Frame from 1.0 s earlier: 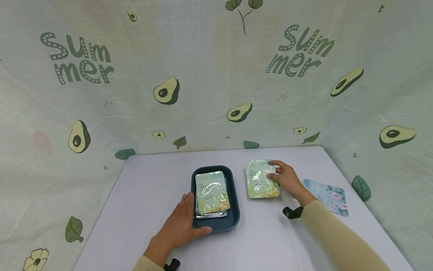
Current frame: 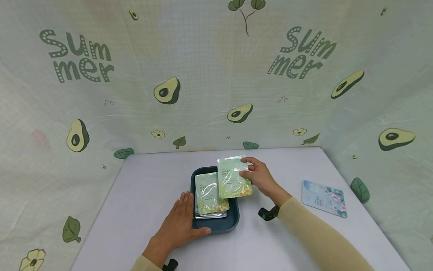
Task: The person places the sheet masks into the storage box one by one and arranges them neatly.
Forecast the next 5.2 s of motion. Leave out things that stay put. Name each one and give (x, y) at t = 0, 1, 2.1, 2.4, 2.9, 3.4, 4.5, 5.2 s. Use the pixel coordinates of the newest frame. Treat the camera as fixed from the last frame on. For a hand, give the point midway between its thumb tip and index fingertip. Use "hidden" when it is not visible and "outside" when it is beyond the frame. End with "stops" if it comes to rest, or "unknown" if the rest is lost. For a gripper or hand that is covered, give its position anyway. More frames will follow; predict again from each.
green sheet mask packet: (234, 178) (210, 191) stops
blue floral sheet mask packet: (324, 198) (324, 198) (324, 198) (323, 197) (304, 193) (263, 193) (262, 193) (264, 185)
right hand: (242, 168) (217, 182) (284, 189) (313, 195) (303, 198) (264, 215) (259, 187) (264, 178)

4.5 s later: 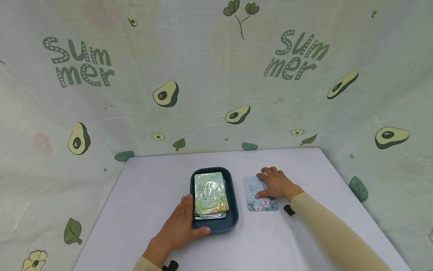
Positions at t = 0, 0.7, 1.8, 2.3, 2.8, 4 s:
blue floral sheet mask packet: (260, 193) (263, 185) (260, 179) (258, 171) (234, 174) (208, 192)
right hand: (258, 188) (263, 178) (266, 167) (265, 159) (241, 162) (216, 181)

